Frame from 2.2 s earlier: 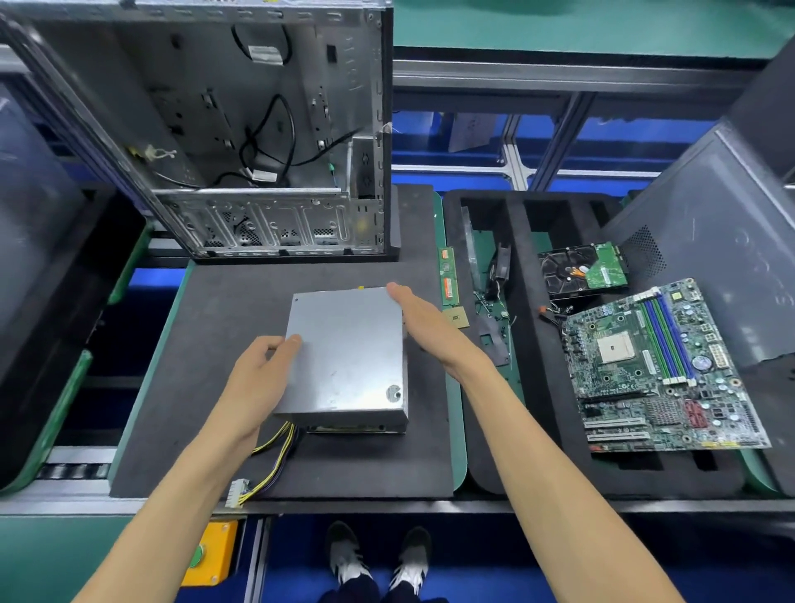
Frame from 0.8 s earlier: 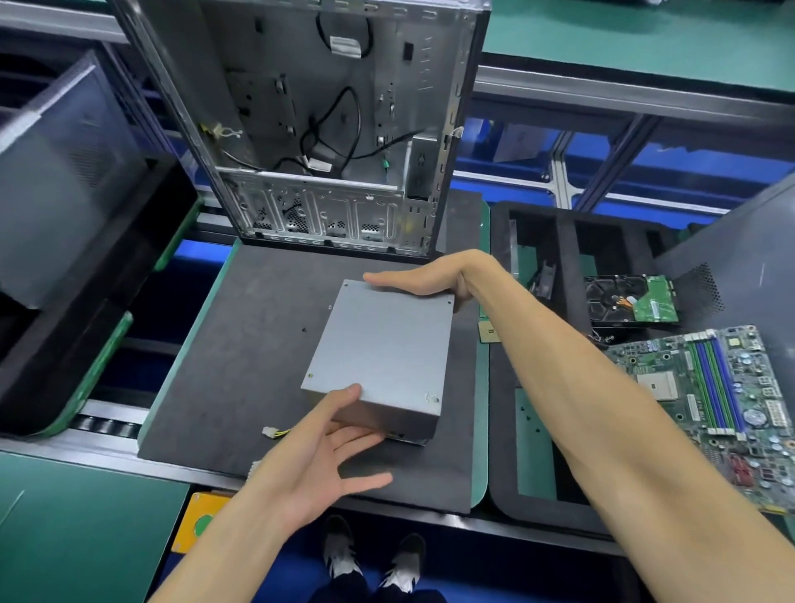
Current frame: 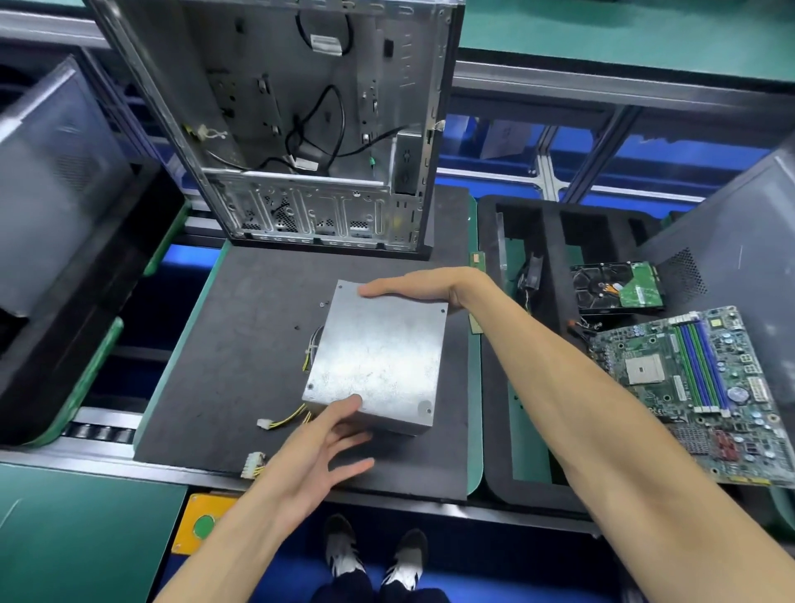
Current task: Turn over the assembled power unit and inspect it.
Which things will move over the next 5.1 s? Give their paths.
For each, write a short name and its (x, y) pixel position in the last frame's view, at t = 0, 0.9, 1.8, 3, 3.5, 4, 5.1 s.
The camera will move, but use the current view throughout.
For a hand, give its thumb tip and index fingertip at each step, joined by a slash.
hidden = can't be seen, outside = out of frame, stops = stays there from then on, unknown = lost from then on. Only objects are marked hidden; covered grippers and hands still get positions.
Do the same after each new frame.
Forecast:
silver power supply unit: (378, 353) (377, 358) (381, 360) (374, 361) (374, 359) (376, 364) (381, 388)
left hand: (365, 408)/(365, 411) (358, 399)/(355, 407) (362, 406)/(359, 410) (355, 397)/(343, 434) (317, 318)/(309, 331) (354, 356)/(340, 340) (344, 362)/(343, 349)
right hand: (354, 286)/(357, 301) (365, 297)/(368, 320) (368, 298)/(371, 316) (357, 300)/(383, 316) (427, 276)/(433, 321) (424, 325)/(420, 338) (403, 430)/(423, 343)

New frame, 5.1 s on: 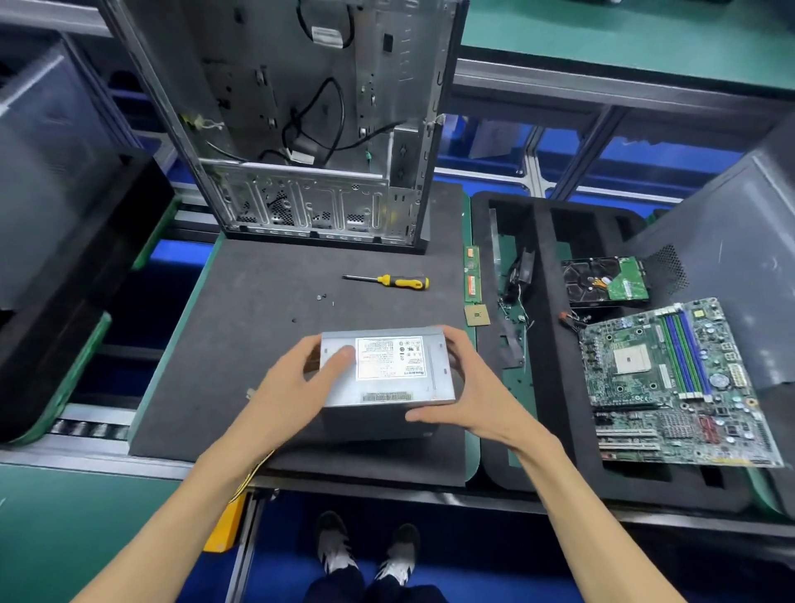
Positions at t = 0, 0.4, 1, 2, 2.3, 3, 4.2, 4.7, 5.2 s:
silver power supply unit: (384, 375) (384, 367) (383, 366) (387, 362) (387, 362) (390, 361) (385, 365) (393, 365) (394, 365)
left hand: (347, 350)/(345, 338) (341, 329)/(352, 331) (346, 334)/(353, 326) (403, 406)/(375, 319) (405, 406)/(377, 321) (406, 393)/(381, 308) (364, 330)/(358, 315) (364, 327)/(369, 323) (365, 323)/(366, 321)
right hand: (406, 417)/(423, 333) (424, 335)/(417, 313) (408, 344)/(410, 312) (419, 399)/(422, 323) (415, 405)/(425, 321) (422, 416)/(444, 330) (385, 404)/(391, 309) (418, 339)/(416, 325) (421, 335)/(422, 334)

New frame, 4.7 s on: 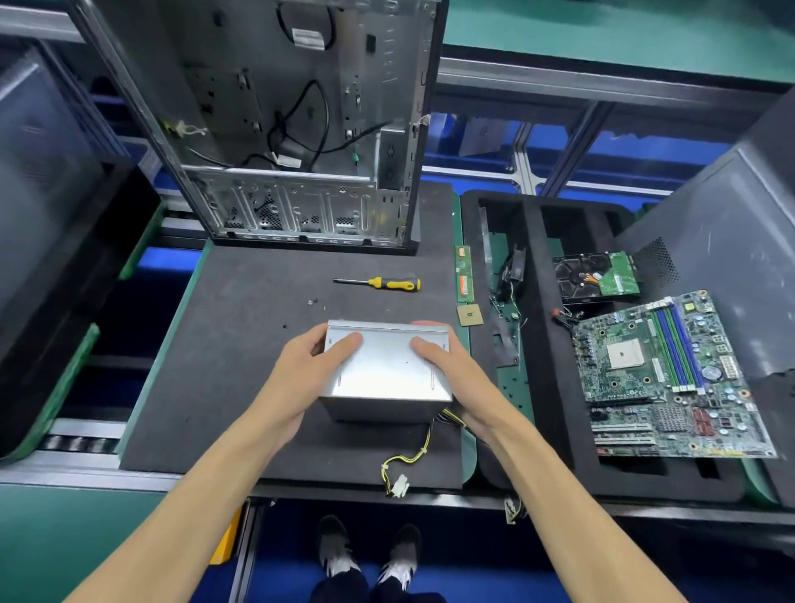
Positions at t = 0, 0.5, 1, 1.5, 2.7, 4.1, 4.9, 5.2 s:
silver power supply unit: (386, 369) (387, 370) (384, 369) (380, 364) (355, 386) (344, 380) stops
yellow and black screwdriver: (380, 283) (380, 283) (380, 283) (380, 283) (380, 283) (377, 284) (377, 282) (376, 262)
left hand: (355, 333)/(361, 328) (355, 328)/(357, 326) (356, 329)/(357, 328) (265, 348)/(300, 351) (315, 354)/(335, 371) (321, 308)/(324, 304) (321, 309)/(324, 311) (318, 290)/(320, 288)
right hand: (410, 343)/(408, 329) (413, 338)/(414, 337) (393, 404)/(404, 307) (370, 387)/(386, 313) (385, 358)/(380, 367) (381, 284)/(380, 275) (381, 283)/(379, 274) (380, 267)/(375, 260)

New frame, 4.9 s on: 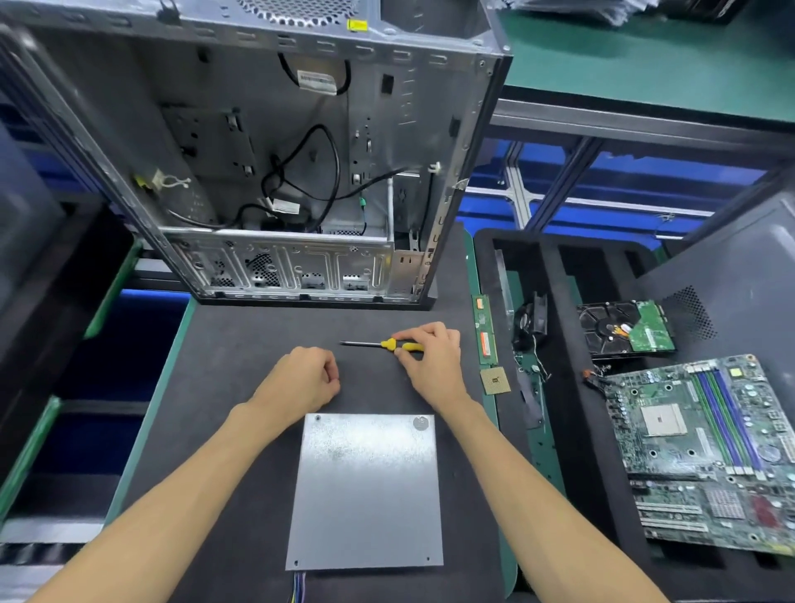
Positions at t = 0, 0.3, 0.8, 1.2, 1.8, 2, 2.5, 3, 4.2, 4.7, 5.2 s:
yellow and black screwdriver: (390, 344) (394, 330) (414, 361) (420, 407) (399, 454) (393, 431) (390, 435) (372, 414) (302, 406) (277, 420) (270, 425)
small screw: hidden hidden hidden (339, 365) (315, 409) (305, 406) (324, 412) (318, 428) (300, 438) (292, 447) (291, 450)
left hand: (328, 381)/(332, 386) (326, 365)/(329, 365) (322, 342)/(330, 334) (329, 374)/(334, 363) (304, 406)/(314, 408) (293, 407)/(306, 406) (311, 413)/(319, 408) (319, 439)/(311, 420) (317, 441)/(313, 422) (312, 449)/(311, 423) (317, 438)/(311, 421)
right hand: (396, 347)/(392, 336) (398, 336)/(392, 328) (416, 358)/(408, 351) (421, 394)/(410, 387) (411, 426)/(400, 409) (417, 404)/(427, 380) (415, 402)/(421, 407) (406, 362)/(402, 371) (321, 362)/(300, 324) (287, 340)/(295, 345) (283, 344)/(261, 342)

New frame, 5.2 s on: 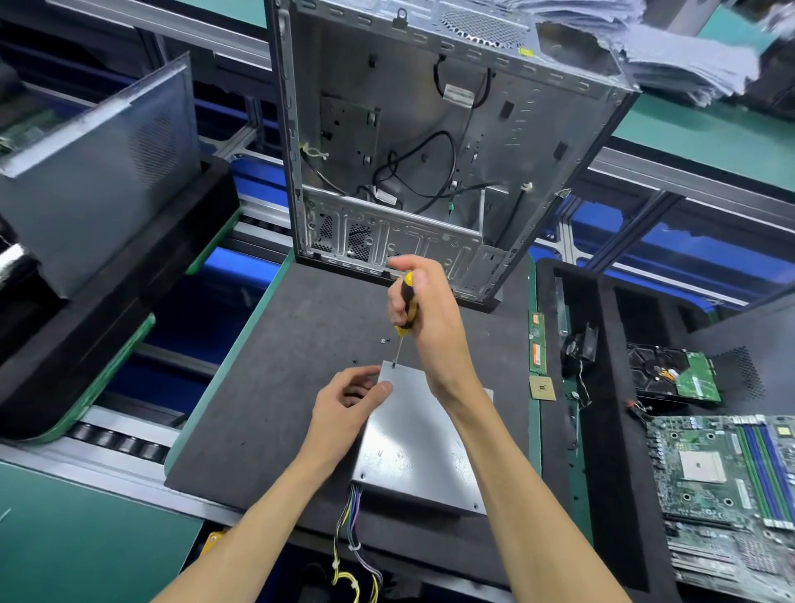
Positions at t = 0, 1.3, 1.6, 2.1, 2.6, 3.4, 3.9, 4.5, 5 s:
right hand: (410, 275)/(390, 272) (407, 280)/(403, 282) (407, 281)/(388, 275) (387, 292)/(404, 286) (407, 283)/(399, 278) (423, 293)/(401, 277) (421, 289)/(391, 282) (413, 296)/(404, 284) (401, 293)/(407, 290)

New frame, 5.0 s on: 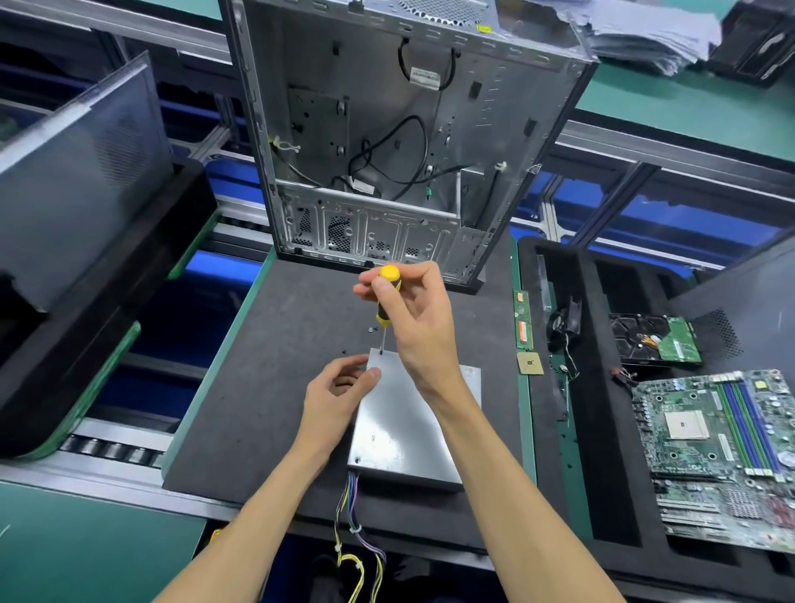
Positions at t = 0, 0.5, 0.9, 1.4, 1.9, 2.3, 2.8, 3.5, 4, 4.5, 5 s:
yellow and black screwdriver: (385, 315) (433, 294) (433, 344) (435, 346) (433, 345) (441, 349) (456, 356) (478, 363) (581, 349) (575, 413) (550, 442)
small screw: hidden hidden hidden hidden hidden (387, 368) (401, 368) (418, 375) (521, 380) (536, 466) (527, 504)
left hand: (376, 369)/(371, 357) (375, 372)/(372, 359) (348, 345)/(358, 340) (377, 329)/(378, 323) (374, 305)/(376, 306) (382, 361)/(384, 361) (395, 373)/(398, 364) (423, 384)/(424, 362) (476, 401)/(463, 363) (446, 388)/(452, 365) (443, 414)/(440, 379)
right hand: (380, 279)/(386, 276) (463, 250)/(449, 248) (472, 296)/(453, 298) (467, 298)/(452, 304) (469, 297)/(453, 307) (486, 317)/(477, 336) (504, 332)/(493, 351) (534, 338)/(522, 358) (638, 297)/(610, 336) (598, 357)/(586, 408) (560, 393)/(556, 441)

